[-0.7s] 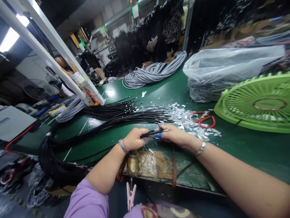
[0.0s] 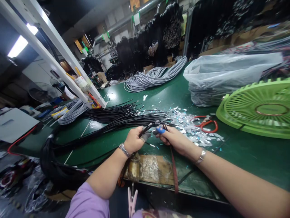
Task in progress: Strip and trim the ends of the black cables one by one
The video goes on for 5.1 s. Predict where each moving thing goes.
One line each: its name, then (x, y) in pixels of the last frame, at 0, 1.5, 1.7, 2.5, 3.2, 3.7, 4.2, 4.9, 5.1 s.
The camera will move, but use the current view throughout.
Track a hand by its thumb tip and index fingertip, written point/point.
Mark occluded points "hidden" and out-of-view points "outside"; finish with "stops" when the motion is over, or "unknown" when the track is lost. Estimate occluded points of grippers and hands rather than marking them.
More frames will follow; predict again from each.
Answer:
small bunch of black cables: (144, 131) (150, 139) (150, 138) (149, 135) (149, 139) (137, 132) outside outside (115, 216)
small thread snips: (165, 128) hidden hidden hidden (162, 137) (160, 127) hidden hidden hidden
left hand: (150, 134)/(148, 135) (159, 150)/(152, 149) (158, 147)/(152, 148) (155, 146)/(151, 148) (155, 147)/(149, 147) (149, 140)/(142, 140) outside outside outside/(131, 213)
right hand: (153, 128)/(156, 133) (157, 147)/(160, 148) (158, 142)/(161, 143) (155, 146)/(159, 148) (151, 145)/(159, 145) (154, 129)/(158, 134) (156, 136)/(159, 139) (143, 203)/(155, 212) (134, 193)/(142, 203)

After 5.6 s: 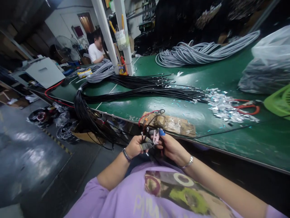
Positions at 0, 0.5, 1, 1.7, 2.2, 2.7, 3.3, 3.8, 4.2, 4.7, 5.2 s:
small bunch of black cables: (143, 140) (144, 140) (140, 148) (136, 152) (138, 154) (138, 156) (133, 151) (135, 152) (137, 154) (138, 155) (133, 144)
left hand: (154, 145)/(149, 146) (155, 145)/(150, 147) (153, 152)/(145, 154) (147, 154)/(141, 158) (145, 154)/(142, 159) (143, 155)/(141, 159) (144, 150)/(140, 157) (147, 153)/(141, 159) (150, 155)/(142, 159) (147, 154)/(143, 153) (149, 146)/(142, 149)
right hand: (156, 128)/(152, 136) (160, 128)/(156, 139) (157, 141)/(159, 152) (151, 146)/(152, 155) (148, 151)/(150, 153) (146, 150)/(150, 152) (145, 157)/(148, 161) (149, 152)/(143, 153) (148, 154)/(144, 157) (150, 152)/(151, 159) (152, 147)/(152, 155)

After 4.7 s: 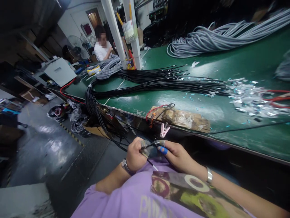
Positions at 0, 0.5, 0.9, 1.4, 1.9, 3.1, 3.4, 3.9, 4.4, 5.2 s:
small bunch of black cables: (145, 148) (139, 137) (133, 136) (140, 145) (141, 146) (140, 146) (142, 146) (145, 149) (146, 149) (140, 143)
left hand: (153, 148)/(149, 146) (155, 139)/(148, 143) (144, 142)/(140, 143) (156, 153)/(152, 156) (157, 159)/(157, 158) (159, 156)/(154, 155) (159, 155)/(153, 156) (158, 157)/(153, 157) (159, 157)/(152, 157) (156, 150)/(149, 154)
right hand: (157, 146)/(157, 153) (158, 140)/(159, 149) (152, 143)/(149, 147) (158, 146)/(156, 148) (154, 147)/(153, 149) (162, 147)/(162, 150) (167, 151)/(164, 151) (168, 150)/(166, 153) (165, 150)/(164, 154) (161, 151)/(155, 143)

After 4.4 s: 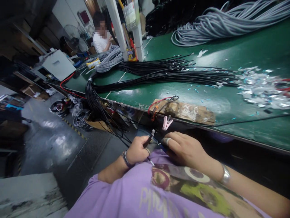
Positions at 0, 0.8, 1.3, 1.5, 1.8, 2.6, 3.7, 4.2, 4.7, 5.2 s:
small bunch of black cables: (147, 142) (142, 136) (146, 137) (147, 137) (139, 110) (189, 82) (183, 73) (185, 81) (187, 87) (186, 84)
small thread snips: hidden hidden (173, 157) (174, 157) (187, 121) hidden hidden hidden hidden hidden
left hand: (161, 149)/(154, 149) (159, 142)/(151, 146) (161, 149)/(151, 148) (162, 150)/(151, 149) (163, 117)/(155, 120) (182, 87)/(184, 87) (204, 71)/(190, 83) (206, 85)/(191, 88) (181, 88)/(184, 88) (192, 89)/(187, 91)
right hand: (166, 142)/(166, 146) (163, 143)/(157, 136) (169, 144)/(159, 148) (170, 147)/(161, 150) (178, 116)/(165, 112) (203, 74)/(202, 83) (207, 81)/(202, 81) (205, 84)/(197, 82) (197, 85)/(195, 88) (197, 86)/(196, 89)

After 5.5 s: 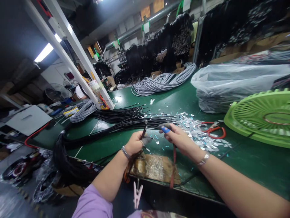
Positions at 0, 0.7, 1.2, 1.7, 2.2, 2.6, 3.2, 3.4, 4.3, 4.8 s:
small bunch of black cables: (143, 134) (149, 138) (140, 134) (140, 133) (143, 134) (138, 131) stops
small thread snips: hidden hidden (164, 137) (162, 138) (161, 138) stops
left hand: (155, 140)/(149, 141) (150, 140)/(148, 142) (151, 142)/(145, 141) (150, 142)/(145, 141) (155, 140)/(149, 143) (149, 135)/(144, 138) (149, 135)/(145, 138) (150, 135)/(144, 138) (150, 135)/(146, 139) (150, 131)/(144, 135)
right hand: (159, 128)/(160, 130) (153, 135)/(159, 139) (152, 136)/(155, 142) (152, 138)/(155, 142) (153, 136)/(150, 135) (156, 137)/(156, 141) (155, 139)/(154, 141) (155, 139)/(152, 141) (155, 139)/(155, 145) (154, 138)/(153, 141)

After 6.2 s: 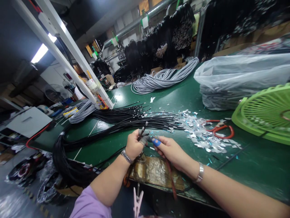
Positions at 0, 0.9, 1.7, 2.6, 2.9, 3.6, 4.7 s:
small thread snips: (153, 140) (153, 138) (157, 139) (161, 140) (160, 136) (160, 142) (160, 138)
right hand: (149, 139)/(155, 147) (149, 139)/(154, 147) (150, 140)/(152, 143) (150, 140)/(154, 141) stops

